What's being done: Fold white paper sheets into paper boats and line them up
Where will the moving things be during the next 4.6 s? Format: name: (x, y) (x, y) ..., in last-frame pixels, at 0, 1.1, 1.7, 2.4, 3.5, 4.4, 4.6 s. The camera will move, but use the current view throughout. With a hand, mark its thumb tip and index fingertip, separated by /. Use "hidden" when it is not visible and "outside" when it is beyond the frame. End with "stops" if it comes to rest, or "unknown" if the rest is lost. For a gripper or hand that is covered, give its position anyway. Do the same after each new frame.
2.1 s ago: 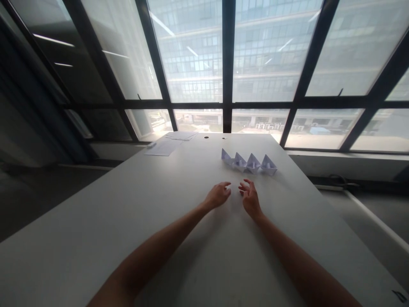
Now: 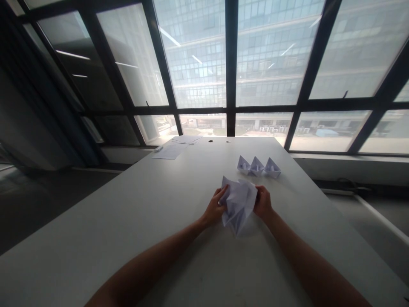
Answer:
white origami boat paper: (238, 203) (230, 192) (228, 193) (219, 196) (224, 219) (224, 223) (225, 223)
left hand: (227, 207)/(229, 185) (215, 190)/(213, 178) (206, 191)/(208, 178) (220, 196)/(215, 186) (230, 218)/(236, 201) (232, 225)/(241, 209) (233, 218)/(239, 206)
right hand: (254, 186)/(255, 191) (253, 188)/(257, 178) (254, 188)/(251, 184) (239, 201)/(238, 196) (244, 193)/(243, 186) (250, 193)/(247, 192) (251, 195)/(245, 193)

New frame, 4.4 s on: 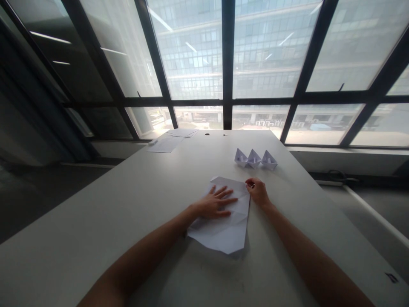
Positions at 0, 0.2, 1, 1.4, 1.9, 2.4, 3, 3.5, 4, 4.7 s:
white origami boat paper: (222, 214) (223, 214) (223, 219) (224, 219) (212, 195) (211, 194) (215, 192) (216, 195) (214, 196) (204, 193)
left hand: (230, 215)/(239, 200) (231, 209)/(237, 197) (212, 183)/(214, 180) (232, 205)/(233, 192) (215, 185)/(213, 177) (212, 183)/(207, 176) (217, 185)/(211, 177) (219, 187)/(213, 177) (217, 183)/(217, 177) (222, 190)/(219, 179)
right hand: (247, 185)/(245, 183) (248, 187)/(242, 185) (246, 187)/(241, 185) (247, 184)/(242, 181) (233, 191)/(232, 190) (235, 204)/(234, 198) (203, 228)/(196, 224) (200, 229)/(202, 232) (224, 215)/(222, 209) (229, 194)/(225, 191)

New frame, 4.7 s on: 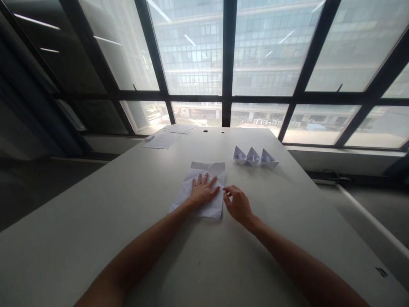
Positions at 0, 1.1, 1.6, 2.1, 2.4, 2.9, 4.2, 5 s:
white origami boat paper: (201, 190) (188, 187) stops
white origami boat paper: (240, 156) (233, 165) (225, 189) (233, 203) (230, 204) (228, 202) (230, 204) (238, 191)
left hand: (219, 188)/(216, 177) (214, 180)/(215, 175) (221, 180)/(223, 185) (231, 191)/(231, 190) (232, 194)/(231, 191) (217, 180)/(220, 181) (223, 190)/(227, 188) (216, 178)/(215, 174)
right hand: (226, 192)/(222, 189) (239, 174)/(236, 171) (233, 192)/(233, 187) (239, 190)/(234, 190) (236, 193)/(230, 192) (241, 187)/(238, 192) (241, 189)/(241, 194) (265, 175)/(264, 180)

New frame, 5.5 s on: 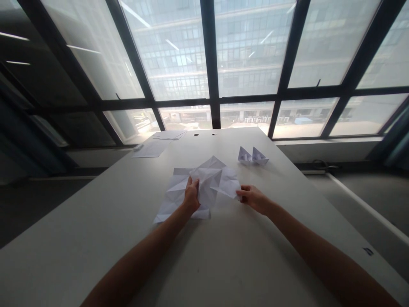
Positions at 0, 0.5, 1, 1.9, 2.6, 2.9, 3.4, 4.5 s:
white origami boat paper: (215, 181) (204, 181) (186, 195) (184, 197) (185, 197) (184, 203) (185, 203) (180, 206)
left hand: (200, 179)/(197, 171) (177, 188)/(174, 178) (161, 216)/(164, 209) (169, 219)/(165, 209) (166, 216)/(163, 227) (179, 186)/(177, 179) (180, 189)/(174, 181) (176, 184)/(173, 177)
right hand: (236, 191)/(235, 191) (234, 168)/(236, 170) (203, 165)/(206, 164) (194, 209)/(204, 189) (208, 205)/(210, 186) (209, 206)/(206, 187) (206, 209)/(211, 191) (206, 214)/(203, 214)

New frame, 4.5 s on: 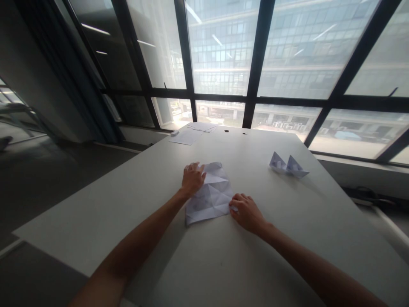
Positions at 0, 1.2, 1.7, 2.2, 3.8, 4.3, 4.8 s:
white origami boat paper: (209, 194) (217, 197) (218, 196) (224, 187) stops
white origami boat paper: (277, 163) (277, 163) (277, 163) (277, 163) (258, 196) (262, 201) (262, 201)
left hand: (207, 173)/(205, 165) (222, 185)/(220, 175) (226, 180)/(224, 171) unknown
right hand: (232, 209)/(230, 209) (228, 188)/(228, 176) (217, 215)/(215, 200) (218, 205)/(217, 194) (268, 194)/(268, 183) (271, 190)/(265, 197) (273, 190)/(266, 195)

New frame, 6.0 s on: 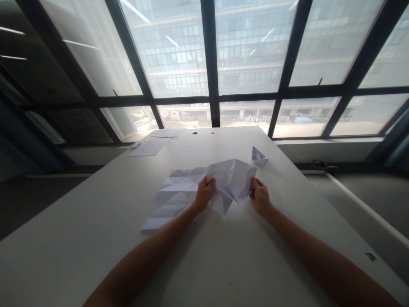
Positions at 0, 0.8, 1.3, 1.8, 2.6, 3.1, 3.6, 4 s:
white origami boat paper: (230, 184) (229, 183) (228, 187) (232, 185) (221, 203) (177, 196) (179, 201) (176, 201)
left hand: (215, 178)/(216, 177) (210, 176)/(208, 173) (213, 178)/(209, 171) (211, 177)/(209, 172) (183, 199)/(186, 188) (143, 217)/(150, 212) (157, 232)/(158, 216) (156, 230)/(158, 217)
right hand: (249, 178)/(247, 179) (248, 181)/(246, 178) (244, 181)/(247, 182) (256, 179)/(255, 181) (243, 174)/(243, 175) (187, 163)/(187, 162) (195, 169)/(195, 164) (191, 178)/(189, 176)

